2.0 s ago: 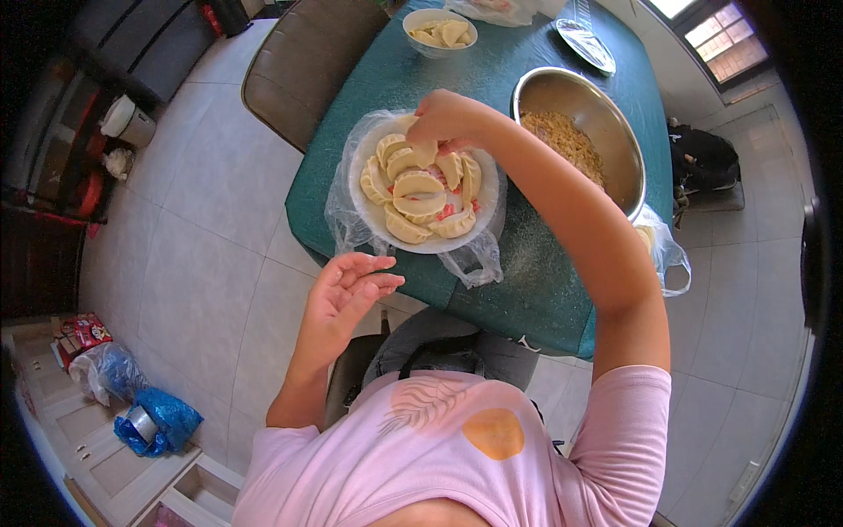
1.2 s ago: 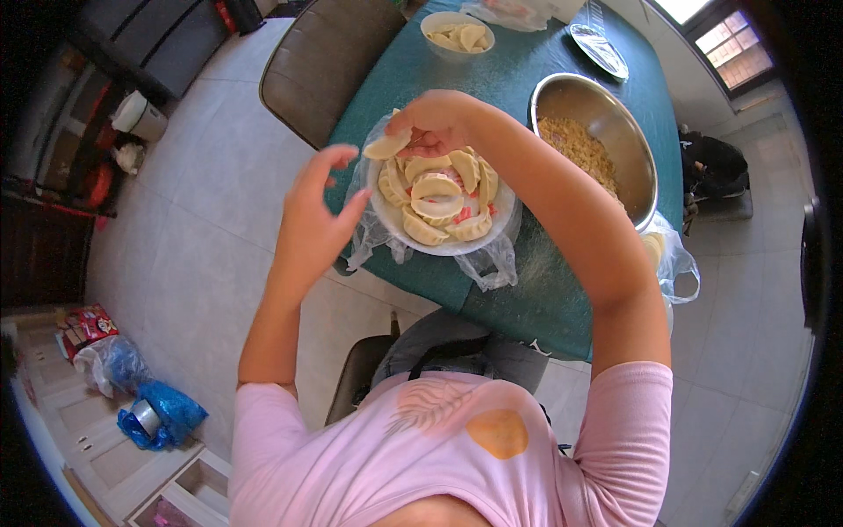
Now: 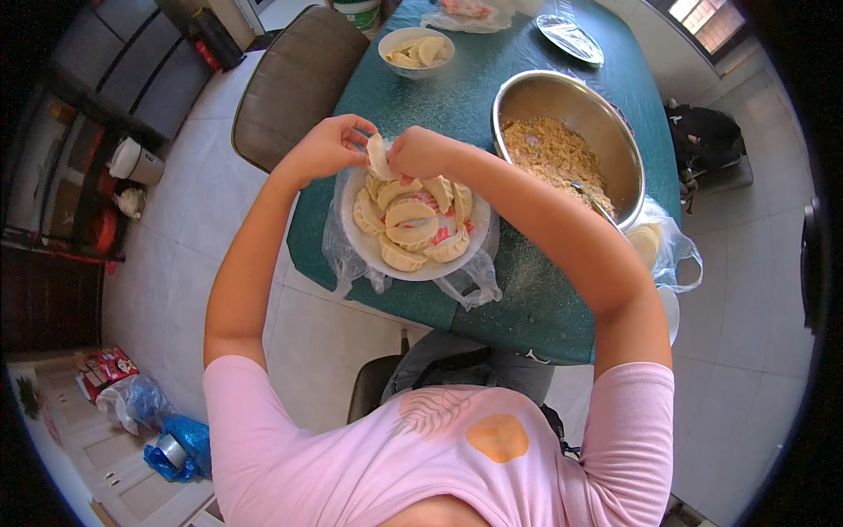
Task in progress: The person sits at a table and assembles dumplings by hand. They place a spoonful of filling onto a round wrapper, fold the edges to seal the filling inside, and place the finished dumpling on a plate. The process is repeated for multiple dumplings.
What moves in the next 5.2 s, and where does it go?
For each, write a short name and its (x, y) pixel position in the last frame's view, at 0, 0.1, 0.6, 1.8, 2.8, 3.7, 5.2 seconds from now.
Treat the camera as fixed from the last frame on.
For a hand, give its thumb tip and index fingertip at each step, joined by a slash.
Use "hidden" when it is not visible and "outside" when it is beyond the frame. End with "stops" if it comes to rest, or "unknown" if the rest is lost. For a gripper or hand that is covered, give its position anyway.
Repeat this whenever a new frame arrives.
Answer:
pleated dumpling: (377, 157) (379, 156) (376, 162) (397, 162) stops
round dumpling wrapper / dumpling: hidden hidden hidden (628, 252) (582, 287) (541, 291) (555, 300)
metal spoon: (595, 204) (595, 204) (595, 204) (595, 204) (595, 204) (596, 139) (595, 182)
left hand: (369, 160)/(375, 133) (368, 159)/(375, 132) (366, 156)/(371, 135) (429, 213)/(441, 196) (584, 276)/(590, 273) (533, 279)/(530, 273) (550, 289)/(557, 282)
right hand: (392, 169)/(395, 176) (390, 171)/(392, 178) (374, 190)/(389, 174) (646, 246)/(643, 236) (628, 274)/(635, 248) (621, 173)/(611, 152) (627, 209)/(622, 197)

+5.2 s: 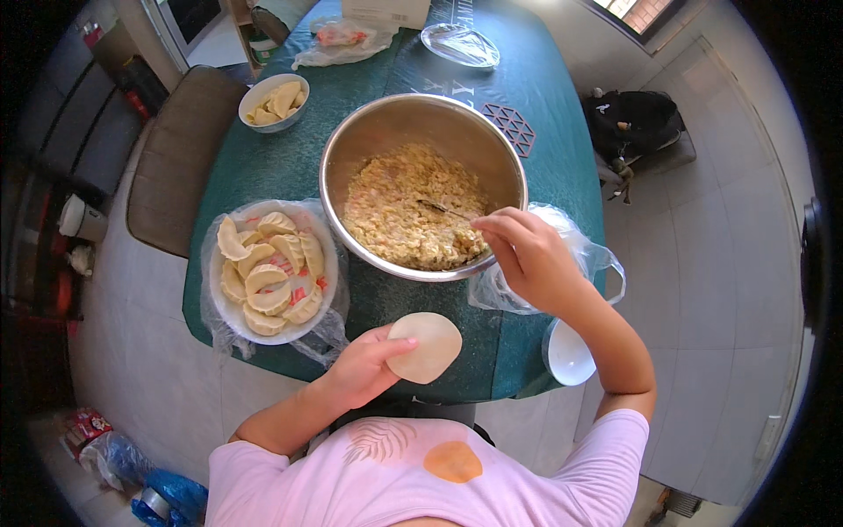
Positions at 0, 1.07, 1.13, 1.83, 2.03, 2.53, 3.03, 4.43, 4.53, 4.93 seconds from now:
round dumpling wrapper / dumpling: (424, 348) (414, 229) (417, 225) (410, 235) (379, 226) (350, 216) (351, 219) (403, 231) (404, 231) (392, 227)
metal spoon: (452, 212) (507, 174) (501, 190) (485, 235) (499, 176) (461, 214) (488, 215) (442, 248) (447, 245) (501, 212)
left hand: (411, 339)/(429, 326) (377, 201)/(408, 191) (379, 196)/(413, 184) (370, 207)/(409, 196) (339, 205)/(372, 191) (325, 244)/(348, 190) (329, 246)/(343, 193) (378, 255)/(401, 197) (377, 258)/(404, 198) (367, 255)/(390, 197)
right hand: (492, 238)/(481, 226) (593, 187)/(571, 179) (591, 195)/(568, 187) (558, 296)/(550, 280) (533, 208)/(527, 194) (500, 228)/(497, 218) (539, 205)/(529, 207) (507, 331)/(496, 313) (514, 330)/(510, 310) (547, 290)/(545, 271)

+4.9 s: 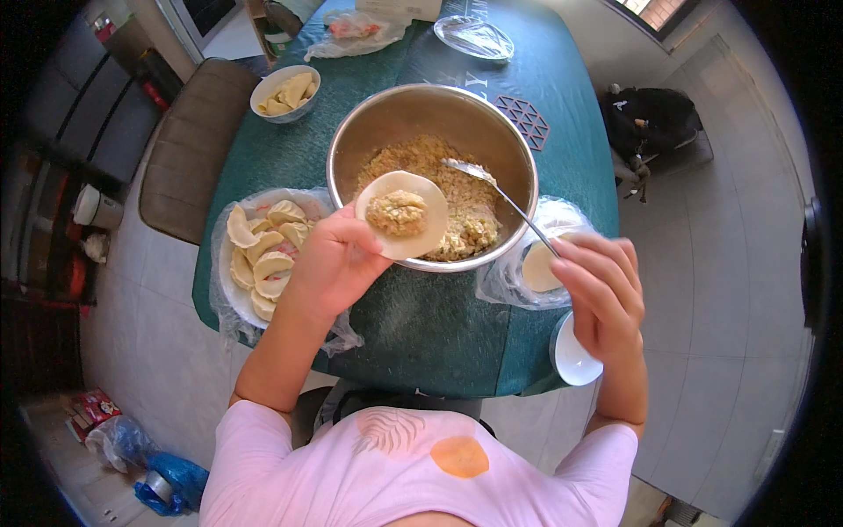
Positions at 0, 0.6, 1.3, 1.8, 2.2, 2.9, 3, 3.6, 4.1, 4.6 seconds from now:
round dumpling wrapper / dumpling: (402, 215) (471, 355) (559, 395) (565, 369) (568, 354) (570, 349) (568, 342) (575, 394) (562, 353) (546, 350)
metal spoon: (511, 203) (493, 250) stops
left hand: (375, 241)/(401, 185) (446, 376)/(484, 320) (542, 412)/(577, 377) (540, 389)/(576, 346) (541, 369)/(577, 328) (545, 363)/(579, 327) (541, 361)/(574, 323) (550, 405)/(588, 372) (559, 370)/(574, 328) (565, 365)/(564, 328)
right hand: (557, 286)/(554, 266) (588, 343)/(580, 328) (587, 381)/(569, 374) (604, 383)/(597, 364) (583, 353)/(571, 336) (597, 381)/(596, 364) (593, 361)/(587, 339) (600, 364)/(577, 368) (580, 382)/(592, 373) (567, 376)/(577, 371)

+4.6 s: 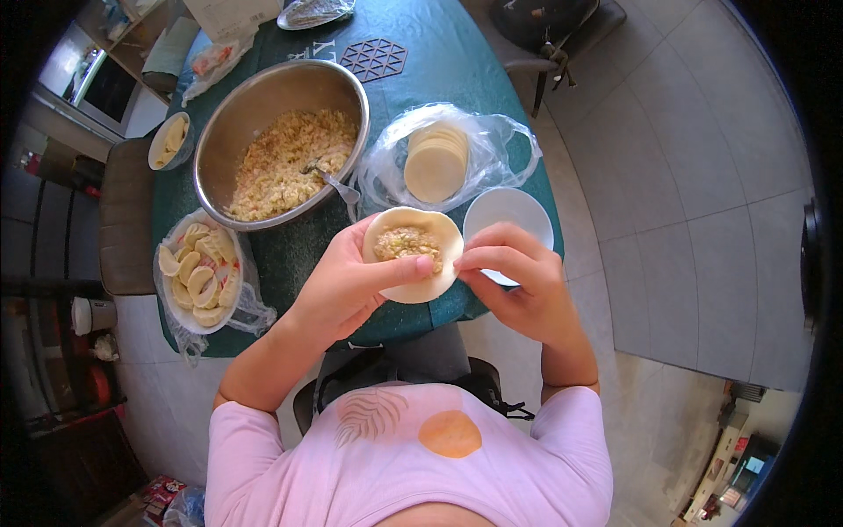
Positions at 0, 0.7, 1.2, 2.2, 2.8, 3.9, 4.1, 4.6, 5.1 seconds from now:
round dumpling wrapper / dumpling: (412, 253) (414, 283) (410, 278) (411, 285) (404, 284) (400, 285) (402, 279) stops
left hand: (432, 261)/(435, 222) (427, 268)/(432, 254) (431, 265)/(427, 251) (434, 270)/(432, 264) (431, 276)/(424, 273) (423, 283)/(420, 277) (420, 275)/(419, 270) (422, 280)/(420, 277) (417, 274)/(418, 265)
right hand: (464, 276)/(465, 264) (462, 283)/(464, 271) (453, 272)/(458, 259) (451, 280)/(452, 270) (444, 288)/(448, 275) (443, 288)/(445, 274) (445, 285)/(446, 272) (442, 285)/(443, 274) (449, 285)/(448, 268)

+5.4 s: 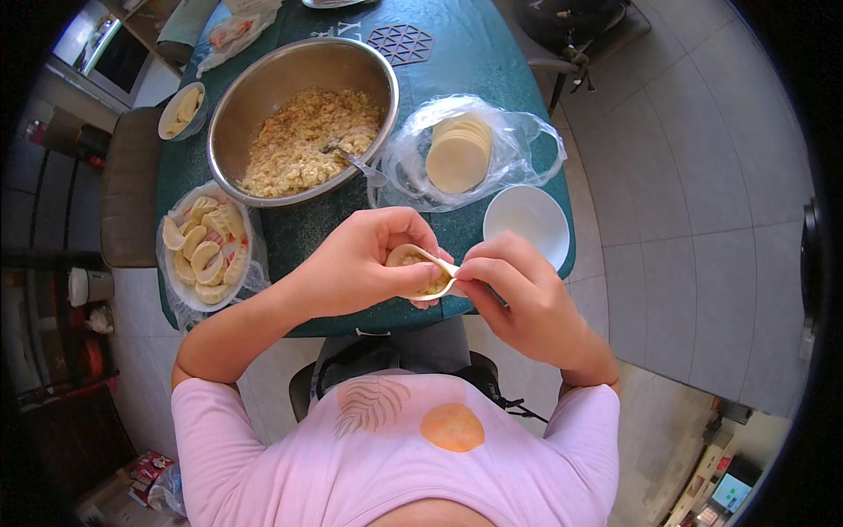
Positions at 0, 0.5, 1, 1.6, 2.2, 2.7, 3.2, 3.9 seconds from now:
round dumpling wrapper / dumpling: (423, 273) (430, 271) (436, 273) (431, 276) (440, 272) (439, 274) (439, 273) (436, 257)
left hand: (436, 272)/(436, 262) (439, 269)/(442, 258) (439, 276)/(443, 266) (436, 275)/(433, 259) (437, 267)/(443, 259) (433, 272)/(434, 262) (431, 270)/(427, 258) (430, 268)/(434, 240)
right hand: (467, 286)/(469, 270) (470, 280)/(474, 264) (466, 286)/(467, 264) (461, 290)/(460, 266) (467, 271)/(460, 256) (458, 279)/(455, 261) (453, 281)/(449, 263) (455, 261)/(457, 240)

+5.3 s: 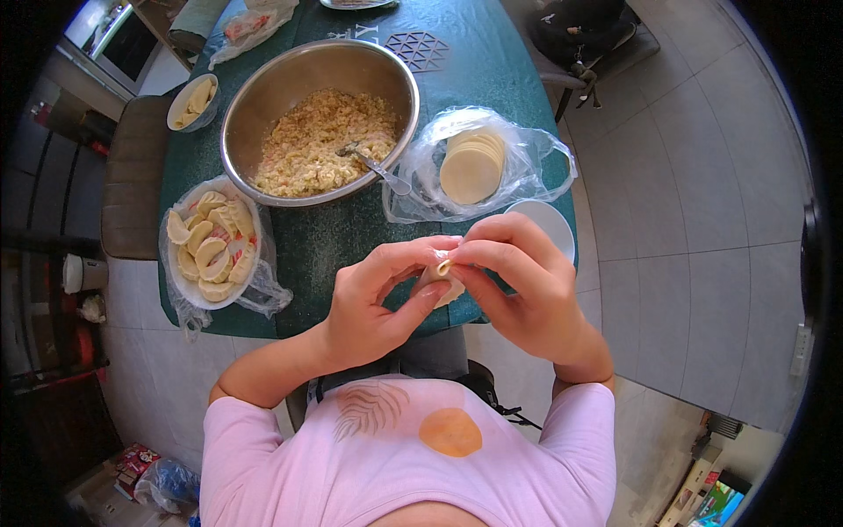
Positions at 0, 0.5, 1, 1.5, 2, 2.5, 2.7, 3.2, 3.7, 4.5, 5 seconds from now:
round dumpling wrapper / dumpling: (441, 277) (434, 277) (365, 242) (311, 248) (260, 253) (228, 267) (239, 275) (250, 285) (204, 203) (222, 200) (217, 207)
left hand: (440, 289)/(440, 255) (431, 288)/(427, 246) (350, 246)/(329, 220) (290, 267)/(272, 247) (238, 268)/(232, 255) (227, 287)/(215, 276) (241, 297)/(224, 280) (227, 339)/(206, 318) (199, 353)/(189, 345) stops
right hand: (462, 273)/(462, 251) (452, 274)/(445, 254) (378, 308)/(390, 225) (336, 278)/(319, 228) (288, 285)/(262, 229) (247, 281)/(231, 262) (260, 295)/(244, 263) (241, 302)/(245, 275) (210, 197)/(199, 194) (214, 205)/(225, 193) (203, 203)/(217, 187)

